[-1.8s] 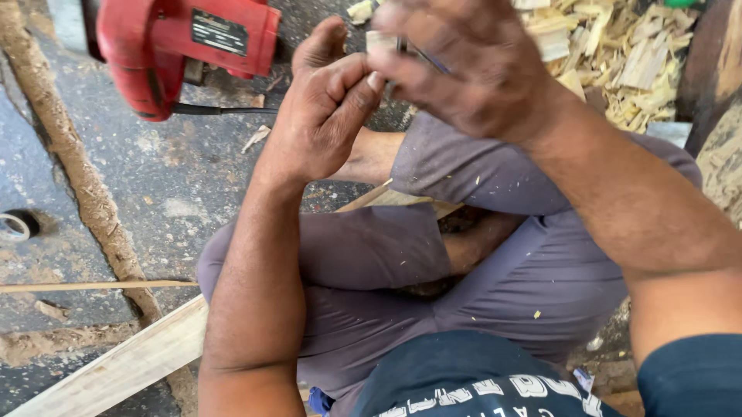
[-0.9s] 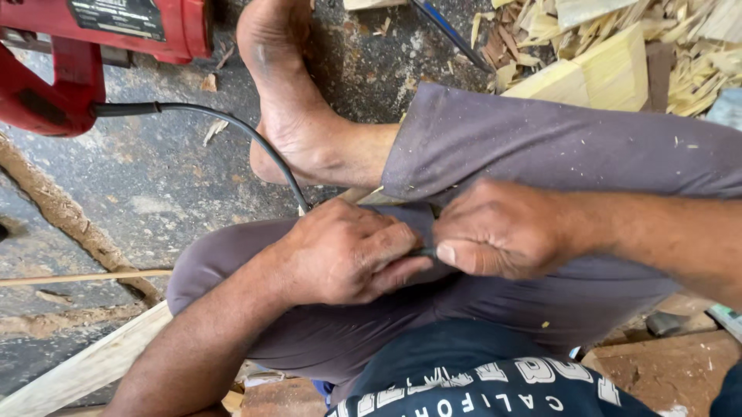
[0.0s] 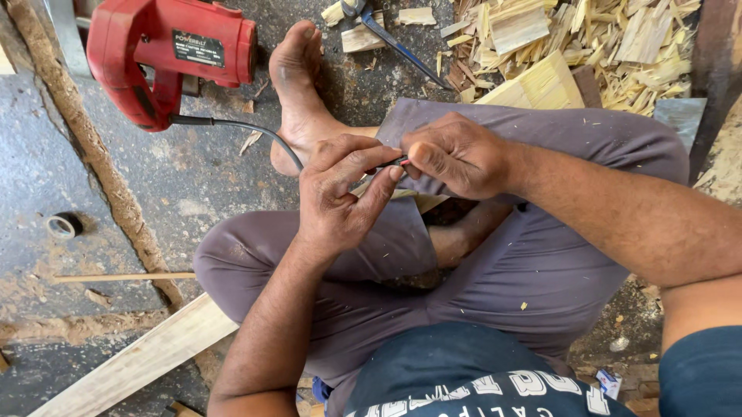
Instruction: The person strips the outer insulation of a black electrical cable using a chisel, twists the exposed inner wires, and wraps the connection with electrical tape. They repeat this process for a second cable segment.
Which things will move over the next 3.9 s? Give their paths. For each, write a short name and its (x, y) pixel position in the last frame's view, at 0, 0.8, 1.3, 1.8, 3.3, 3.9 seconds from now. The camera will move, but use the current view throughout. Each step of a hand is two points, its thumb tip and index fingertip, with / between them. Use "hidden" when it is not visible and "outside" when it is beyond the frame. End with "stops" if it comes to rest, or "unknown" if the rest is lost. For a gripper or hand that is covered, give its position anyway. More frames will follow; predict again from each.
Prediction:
black electrical cable: (288, 151) (325, 56) (359, 64) (369, 99) (310, 100) (255, 20)
blue-handled pincers: (388, 41) (409, 3) (428, 185) (422, 186) (579, 366) (405, 1)
left hand: (400, 171)/(395, 151) (331, 85)/(328, 67) (354, 94)/(350, 75) (350, 117)/(356, 99) (325, 120)/(328, 103) (262, 47)/(274, 32)
right hand: (421, 152)/(428, 177) (433, 48)/outside (471, 224)/(422, 175) (464, 200)/(401, 178) (590, 409)/(549, 357) (414, 48)/outside

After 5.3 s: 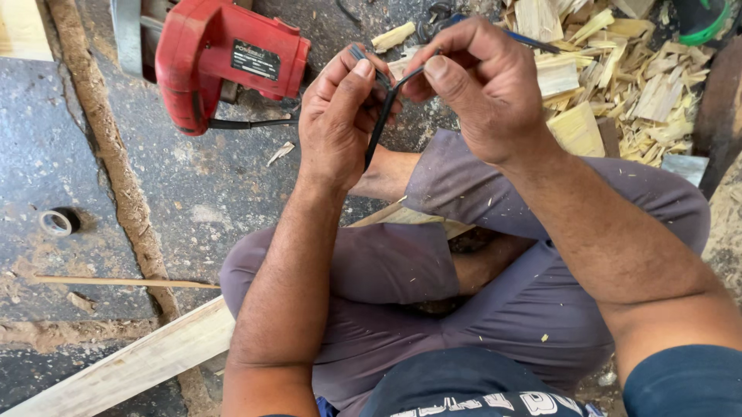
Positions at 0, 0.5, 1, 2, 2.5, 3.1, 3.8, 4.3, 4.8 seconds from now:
black electrical cable: (379, 127) (362, 124) (382, 131) (327, 138) (367, 149) (374, 114) (404, 98) (400, 90) (397, 82)
left hand: (358, 67)/(379, 73) (343, 70)/(361, 64) (402, 122)/(409, 98) (271, 55)/(285, 37) (380, 106)/(379, 52) (370, 77)/(364, 39) (397, 102)/(410, 98) (393, 95)/(408, 93) (390, 94)/(399, 82)
right hand: (436, 67)/(428, 69) (406, 132)/(417, 127) (416, 110)/(418, 86) (371, 170)/(373, 146) (432, 69)/(396, 62) (434, 45)/(419, 60) (409, 65)/(406, 99) (404, 77)/(398, 107) (440, 53)/(400, 72)

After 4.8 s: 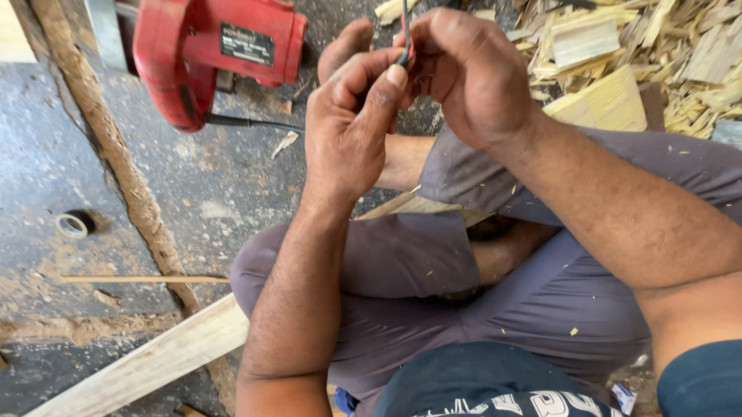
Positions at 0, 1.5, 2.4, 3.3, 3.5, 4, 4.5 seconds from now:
black electrical cable: (403, 58) (349, 65) (388, 119) (331, 60) (353, 73) (362, 73) (349, 52)
roll of black electrical tape: (75, 224) (75, 224) (75, 224) (309, 58) (334, 50) (372, 39) (393, 70)
left hand: (396, 73)/(406, 57) (354, 77)/(350, 56) (95, 93)/(86, 81) (322, 92)/(311, 49) (346, 60)/(360, 32) (376, 76)/(385, 69) (356, 60)/(379, 40)
right hand: (453, 19)/(406, 46) (376, 94)/(371, 31) (392, 102)/(381, 98) (360, 137)/(345, 121) (358, 126)/(353, 108) (389, 56)/(386, 36) (398, 75)/(412, 71)

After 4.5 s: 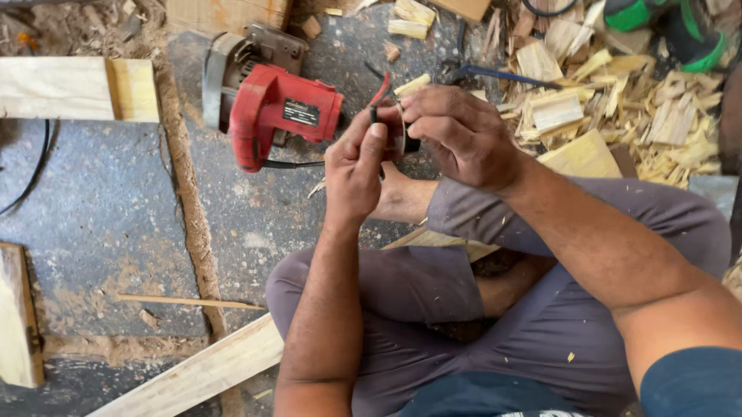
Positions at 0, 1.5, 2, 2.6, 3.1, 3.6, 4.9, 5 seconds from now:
black electrical cable: (374, 118) (418, 118) (407, 132) (424, 144) (341, 168) (407, 130) (432, 156) (430, 154)
roll of black electrical tape: (405, 130) (430, 147) (417, 145) (436, 108) (419, 154) (423, 150) (425, 130) (428, 122)
left hand: (379, 123)/(396, 111) (408, 142)/(415, 120) (404, 139)/(400, 124) (429, 161)/(427, 146) (407, 150)/(414, 137) (402, 134)/(411, 129) (434, 170)/(429, 163) (432, 167)/(422, 164)
right hand: (407, 131)/(416, 128) (432, 129)/(433, 64) (427, 130)/(438, 74) (429, 126)/(425, 86) (413, 181)/(401, 129) (421, 178)/(410, 183) (420, 133)/(419, 144) (427, 130)/(425, 134)

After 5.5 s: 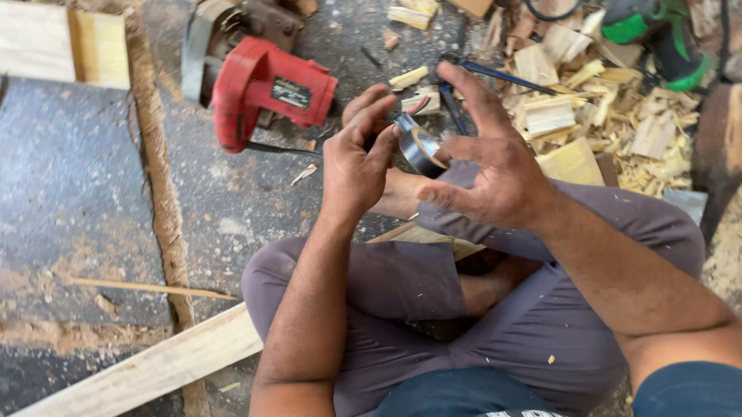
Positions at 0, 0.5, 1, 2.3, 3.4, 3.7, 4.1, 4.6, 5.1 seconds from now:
black electrical cable: (394, 123) (361, 160) (376, 113) (287, 249) (287, 266) (289, 287) (280, 248) (359, 219) (387, 140)
roll of black electrical tape: (423, 151) (421, 146) (418, 124) (234, 251) (264, 206) (264, 265) (296, 300) (395, 268) (406, 168)
left hand: (394, 128)/(392, 104) (385, 126)/(388, 120) (377, 117)/(379, 107) (247, 223)/(244, 210) (249, 271)/(256, 263) (279, 276)/(283, 269) (227, 250)/(237, 239) (344, 234)/(355, 213) (377, 156)/(377, 150)
right hand: (425, 195)/(440, 169) (410, 172)/(423, 156) (403, 143)/(419, 98) (219, 213)/(201, 196) (240, 209)/(246, 221) (269, 266)/(261, 276) (329, 323)/(319, 282) (383, 300)/(398, 272) (388, 194)/(396, 159)

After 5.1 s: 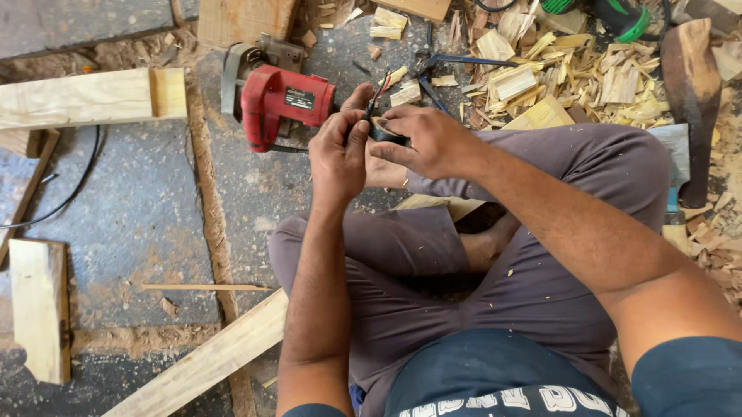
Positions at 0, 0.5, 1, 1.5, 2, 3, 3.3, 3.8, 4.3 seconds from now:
black electrical cable: (370, 111) (379, 119) (371, 165) (361, 188) (336, 192) (337, 198) (337, 193) (358, 217) (362, 218)
roll of black electrical tape: (390, 132) (390, 130) (388, 150) (368, 158) (371, 180) (371, 188) (380, 204) (390, 222) (392, 221)
left hand: (364, 125)/(364, 121) (375, 124)/(383, 124) (385, 170)/(379, 168) (364, 192)/(356, 188) (389, 210)/(378, 211) (393, 216)/(384, 208) (376, 213)/(374, 196) (365, 221)/(374, 199) (378, 221)/(376, 212)
right hand: (376, 151)/(384, 131) (380, 140)/(387, 133) (385, 170)/(383, 164) (379, 189)/(380, 172) (375, 191)/(374, 190) (373, 171)/(369, 184) (391, 229)/(402, 223) (408, 229)/(400, 228) (396, 237)/(390, 221)

